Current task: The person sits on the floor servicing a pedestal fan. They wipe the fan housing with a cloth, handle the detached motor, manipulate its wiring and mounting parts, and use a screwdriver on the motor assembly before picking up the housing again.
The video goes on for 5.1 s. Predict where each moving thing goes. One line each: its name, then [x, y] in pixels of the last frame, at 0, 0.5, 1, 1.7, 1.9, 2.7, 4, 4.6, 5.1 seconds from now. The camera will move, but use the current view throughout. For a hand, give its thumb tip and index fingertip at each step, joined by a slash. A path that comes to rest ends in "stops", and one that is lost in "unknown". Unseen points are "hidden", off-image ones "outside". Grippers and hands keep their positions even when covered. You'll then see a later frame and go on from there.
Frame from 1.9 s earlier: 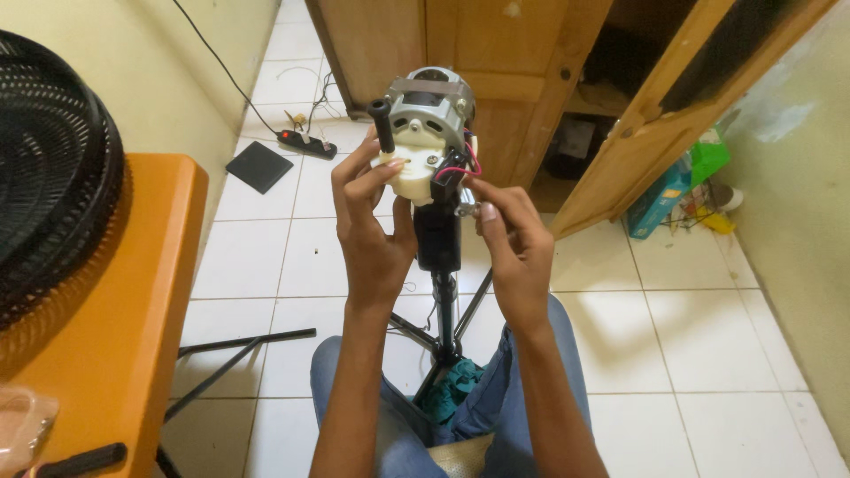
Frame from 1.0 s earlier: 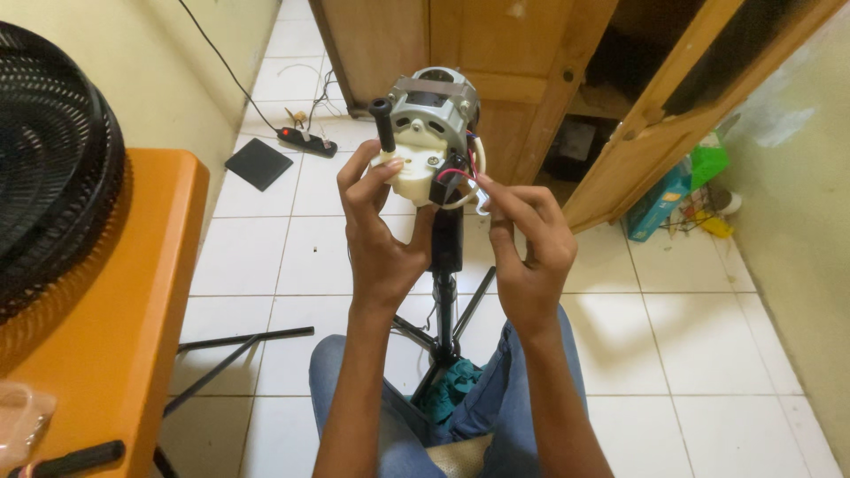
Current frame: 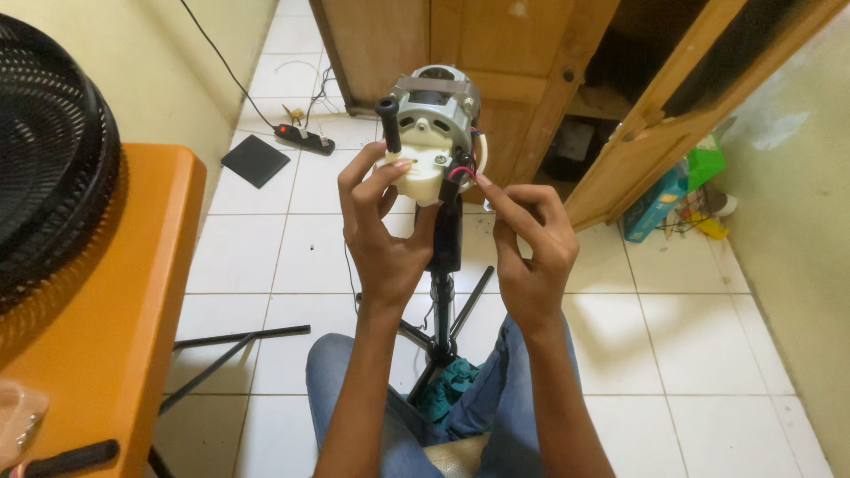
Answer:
silver fan motor with cream gearbox: [432, 133] [432, 135] [440, 135] [442, 140] [442, 138] [427, 141] [414, 147] stops
small metal linkage arm: [486, 203] [492, 197] [498, 191] [455, 219] [453, 218] [439, 219] hidden hidden hidden
left hand: [441, 197]/[404, 163] [425, 191]/[401, 163] [429, 193]/[425, 166] [429, 201]/[427, 174] [432, 207]/[424, 174] [426, 227]/[401, 173] [409, 216]/[382, 182] [413, 224]/[387, 189] [408, 225]/[388, 189]
right hand: [498, 214]/[486, 178] [497, 217]/[485, 182] [516, 213]/[517, 188] [474, 225]/[475, 207] [480, 223]/[480, 204] [456, 240]/[441, 235] [438, 238]/[441, 217] [432, 240]/[432, 229] [434, 239]/[434, 230]

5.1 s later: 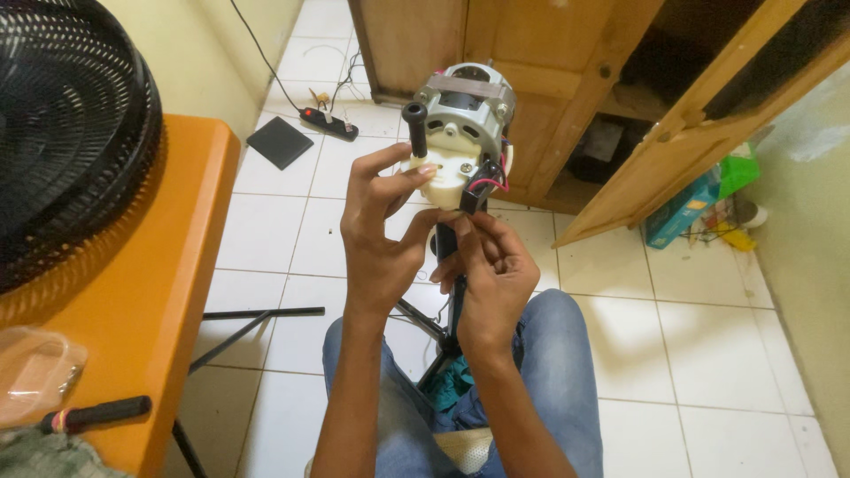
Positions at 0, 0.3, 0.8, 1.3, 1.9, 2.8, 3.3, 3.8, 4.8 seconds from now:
silver fan motor with cream gearbox: [458, 131] [458, 133] [459, 132] [454, 133] [448, 136] [445, 136] [441, 139] [437, 139] [435, 143]
left hand: [442, 207]/[428, 168] [444, 208]/[428, 170] [439, 209]/[427, 171] [437, 211]/[422, 173] [436, 213]/[419, 176] [437, 211]/[411, 176] [433, 209]/[408, 181] [434, 208]/[401, 181] [454, 220]/[397, 185]
right hand: [467, 224]/[466, 216] [465, 222]/[468, 212] [465, 223]/[464, 216] [462, 225]/[465, 217] [462, 240]/[449, 220] [486, 256]/[461, 224] [466, 254]/[457, 223] [456, 263]/[453, 220] [444, 276]/[428, 222]

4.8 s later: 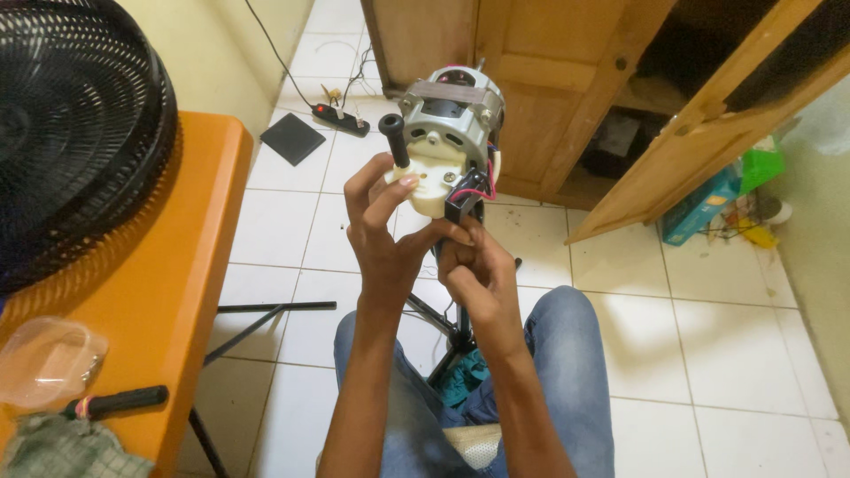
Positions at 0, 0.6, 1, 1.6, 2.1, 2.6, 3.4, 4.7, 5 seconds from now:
silver fan motor with cream gearbox: [444, 138] [448, 139] [450, 140] [449, 138] [460, 127] [473, 117] [475, 126] stops
black-handled screwdriver with orange collar: [102, 404] [102, 404] [102, 404] [102, 404] [102, 404] [102, 404] [102, 404] [78, 421] [90, 418]
left hand: [463, 215]/[406, 180] [473, 223]/[409, 184] [476, 223]/[409, 183] [470, 222]/[412, 181] [455, 222]/[419, 163] [452, 196]/[439, 142] [405, 232]/[393, 187] [110, 449]/[69, 441] [113, 450]/[74, 440]
right hand: [452, 271]/[437, 217] [455, 245]/[438, 237] [452, 242]/[440, 236] [453, 247]/[453, 218] [451, 246]/[455, 225] [458, 245]/[460, 222] [428, 252]/[434, 224] [134, 419]/[105, 393] [141, 416]/[113, 395]

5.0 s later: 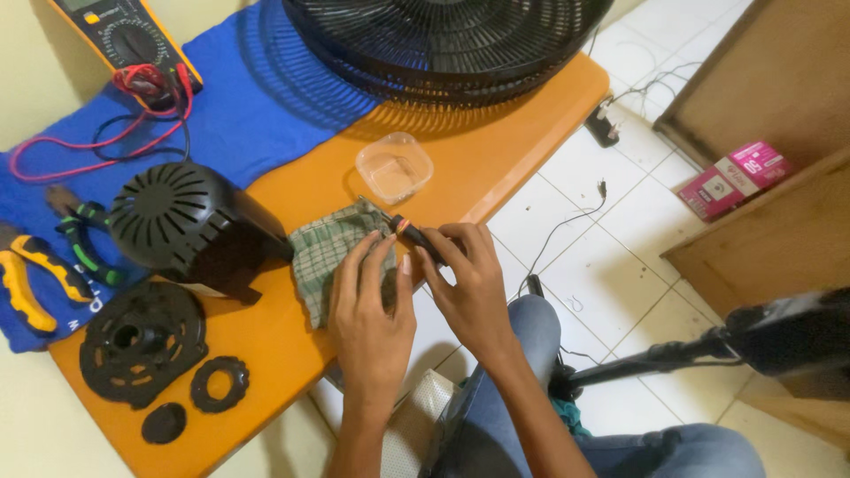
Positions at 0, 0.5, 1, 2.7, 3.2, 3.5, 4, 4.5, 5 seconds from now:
black-handled screwdriver with orange collar: [412, 234] [532, 283] [693, 385] hidden hidden hidden hidden outside [774, 359]
left hand: [404, 266]/[390, 238] [439, 265]/[430, 236] [675, 328]/[700, 299] [724, 402]/[758, 380] [718, 396]/[749, 377] [713, 392]/[742, 373] [730, 400]/[765, 385] [848, 315]/outside outside
right hand: [420, 255]/[423, 228] [539, 304]/[548, 278] [676, 407]/[697, 370] unknown

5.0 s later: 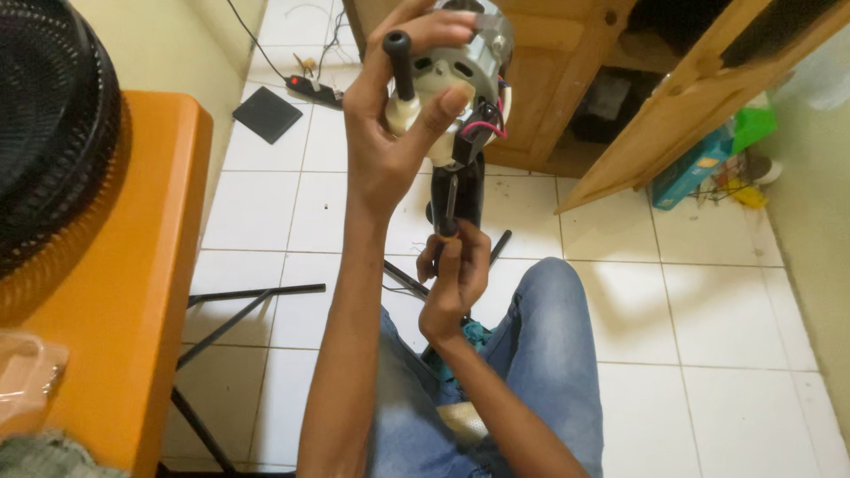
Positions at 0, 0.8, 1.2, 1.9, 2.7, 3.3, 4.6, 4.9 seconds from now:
silver fan motor with cream gearbox: [452, 77] [448, 102] [454, 99] [447, 95] [449, 78] stops
black-handled screwdriver with orange collar: [448, 239] [455, 239] [456, 240] [454, 240] [465, 236] [463, 231] stops
left hand: [463, 98]/[446, 38] [435, 87]/[447, 73] [437, 81]/[454, 69] [434, 82]/[452, 68] [438, 78]/[454, 57] [433, 76]/[452, 54] [435, 73]/[457, 44] [430, 76]/[455, 45]

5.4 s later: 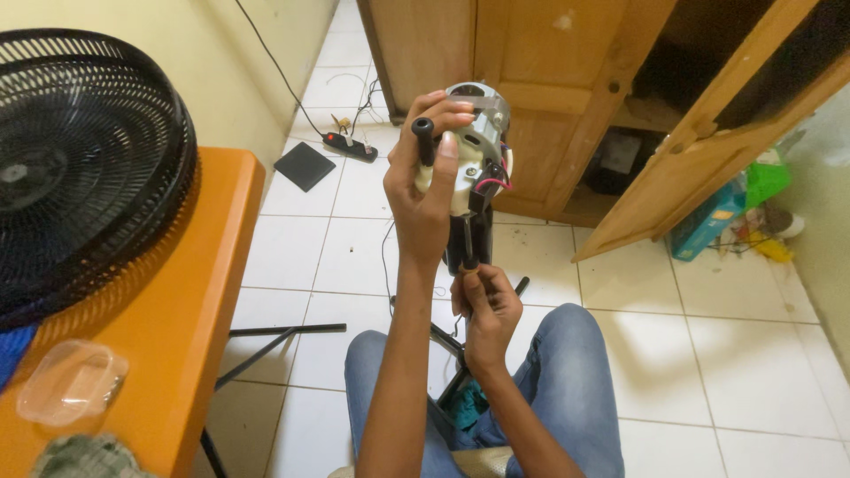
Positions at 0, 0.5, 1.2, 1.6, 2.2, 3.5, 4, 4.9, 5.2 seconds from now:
silver fan motor with cream gearbox: [464, 146] [464, 148] [455, 150] [458, 145] [459, 151] [460, 150] [460, 150] [460, 153] [480, 151]
left hand: [446, 142]/[466, 122] [447, 143]/[467, 125] [436, 147]/[455, 138] [441, 145]/[457, 140] [443, 149]/[459, 148] [442, 150]/[459, 147] [443, 152]/[460, 150] [441, 154]/[455, 152] [461, 156]/[475, 160]
right hand: [472, 274]/[464, 272] [473, 274]/[457, 276] [459, 279]/[457, 279] [464, 280]/[446, 282] [452, 282]/[473, 269] [466, 279]/[472, 269] [476, 279]/[442, 290] [466, 278]/[452, 275] [478, 283]/[464, 288]

